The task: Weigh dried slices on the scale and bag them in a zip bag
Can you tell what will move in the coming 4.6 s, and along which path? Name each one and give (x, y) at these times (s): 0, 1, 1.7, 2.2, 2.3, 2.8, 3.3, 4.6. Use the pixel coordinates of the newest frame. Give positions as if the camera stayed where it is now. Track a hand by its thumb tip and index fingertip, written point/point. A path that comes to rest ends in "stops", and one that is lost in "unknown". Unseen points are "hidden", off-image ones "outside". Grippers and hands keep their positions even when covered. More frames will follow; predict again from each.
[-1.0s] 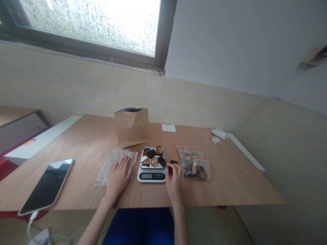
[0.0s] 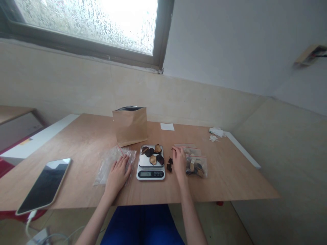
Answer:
curled dried slice: (152, 159) (173, 152) stops
small dark dried slice: (171, 161) (167, 151) (144, 159) stops
dark dried slice piece: (169, 168) (169, 168) (169, 168) (169, 169) (170, 169) (151, 160) stops
right hand: (174, 152)/(170, 149) (168, 155)/(166, 154) (169, 166)/(166, 162) (170, 169)/(171, 167) (170, 169)/(172, 168) (156, 156)/(154, 152) (173, 174)/(170, 172) (163, 170)/(156, 169)

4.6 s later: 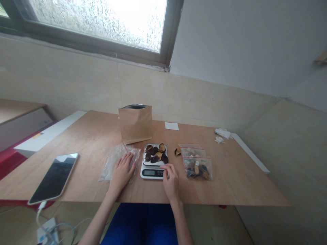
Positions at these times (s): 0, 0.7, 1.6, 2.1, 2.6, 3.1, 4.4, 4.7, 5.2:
clear zip bag with red seal: (121, 161) (121, 161) (136, 168) (148, 162) (148, 160) (134, 161) (154, 154) (154, 155) (151, 156)
left hand: (134, 163)/(134, 155) (133, 162)/(131, 155) (137, 170)/(139, 167) (130, 162)/(121, 172) (139, 157)/(135, 156) (131, 152)/(130, 152) (123, 152)/(123, 144) (129, 164)/(123, 143) (127, 172)/(119, 156)
right hand: (167, 170)/(160, 169) (174, 175)/(169, 174) (141, 164)/(137, 163) (164, 156)/(164, 159) (163, 154)/(161, 158) (165, 162)/(163, 158) (162, 156)/(161, 152) (161, 157)/(160, 152) (159, 156)/(158, 152)

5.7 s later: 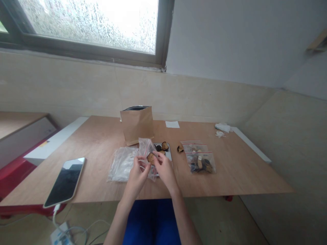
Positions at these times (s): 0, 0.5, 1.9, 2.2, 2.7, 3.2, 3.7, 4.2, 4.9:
clear zip bag with red seal: (147, 157) (143, 158) (145, 162) (140, 164) (137, 164) (138, 164) (136, 165) (137, 165) (143, 166)
dark dried slice piece: hidden hidden (143, 163) (140, 169) (138, 171) hidden hidden hidden hidden
pale tan dried slice: (151, 158) (146, 162) (149, 166) (142, 164) (141, 164) hidden hidden hidden hidden
dark round dried slice: (158, 148) (158, 148) (158, 148) (158, 148) (158, 148) (157, 149) (159, 147) (160, 146) (149, 153)
brown dried slice: (152, 147) (152, 147) (152, 147) (152, 147) (152, 147) (152, 147) (153, 149) (157, 146) (146, 154)
left hand: (150, 163)/(146, 160) (139, 160)/(135, 152) (137, 155)/(138, 152) (131, 156)/(134, 154) (127, 156)/(131, 154) (129, 156)/(132, 154) (129, 156)/(131, 160) (130, 156)/(131, 158) (136, 158)/(136, 157)
right hand: (154, 157)/(151, 153) (153, 153)/(153, 149) (148, 154)/(145, 148) (161, 151)/(155, 148) (154, 157)/(149, 158) (154, 148)/(149, 143) (153, 152)/(150, 149) (156, 143)/(154, 146) (143, 152)/(139, 150)

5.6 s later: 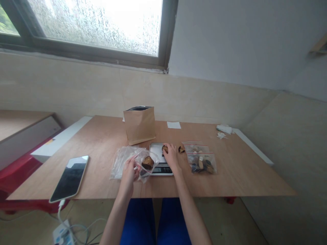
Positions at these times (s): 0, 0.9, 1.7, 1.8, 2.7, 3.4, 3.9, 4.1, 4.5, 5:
clear zip bag with red seal: (146, 165) (144, 161) (155, 158) (159, 161) (159, 175) (161, 172) (159, 174) (158, 170) (160, 169) (164, 170)
round dark-rimmed dried slice: (165, 149) (145, 157) hidden hidden hidden hidden hidden hidden hidden hidden
left hand: (138, 157)/(139, 155) (137, 157)/(136, 156) (146, 158)/(147, 151) unknown
right hand: (165, 150)/(163, 145) (151, 154)/(147, 150) (163, 159)/(160, 153) (169, 158)/(163, 154) (178, 159)/(166, 167) (180, 158)/(174, 161) (179, 159)/(174, 162) (175, 159)/(173, 162) (181, 158)/(173, 158) (187, 159)/(178, 161)

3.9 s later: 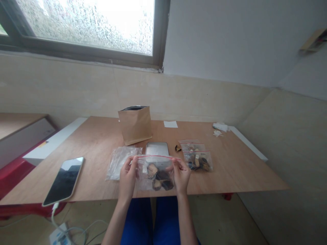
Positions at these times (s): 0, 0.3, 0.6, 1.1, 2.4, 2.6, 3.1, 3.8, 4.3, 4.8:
left hand: (138, 157)/(139, 163) (137, 157)/(137, 161) (137, 157)/(139, 160) (144, 161)/(145, 163) (138, 157)/(136, 161) (138, 157)/(136, 161) (143, 158)/(144, 163) (142, 158)/(142, 160) (146, 159)/(147, 160) (147, 160)/(147, 161)
right hand: (174, 158)/(170, 160) (171, 158)/(170, 161) (177, 156)/(169, 157) (183, 157)/(174, 160) (170, 158)/(167, 161) (170, 158)/(167, 161) (173, 157)/(171, 159) (173, 158)/(169, 158) (172, 156)/(167, 159) (169, 159)/(168, 159)

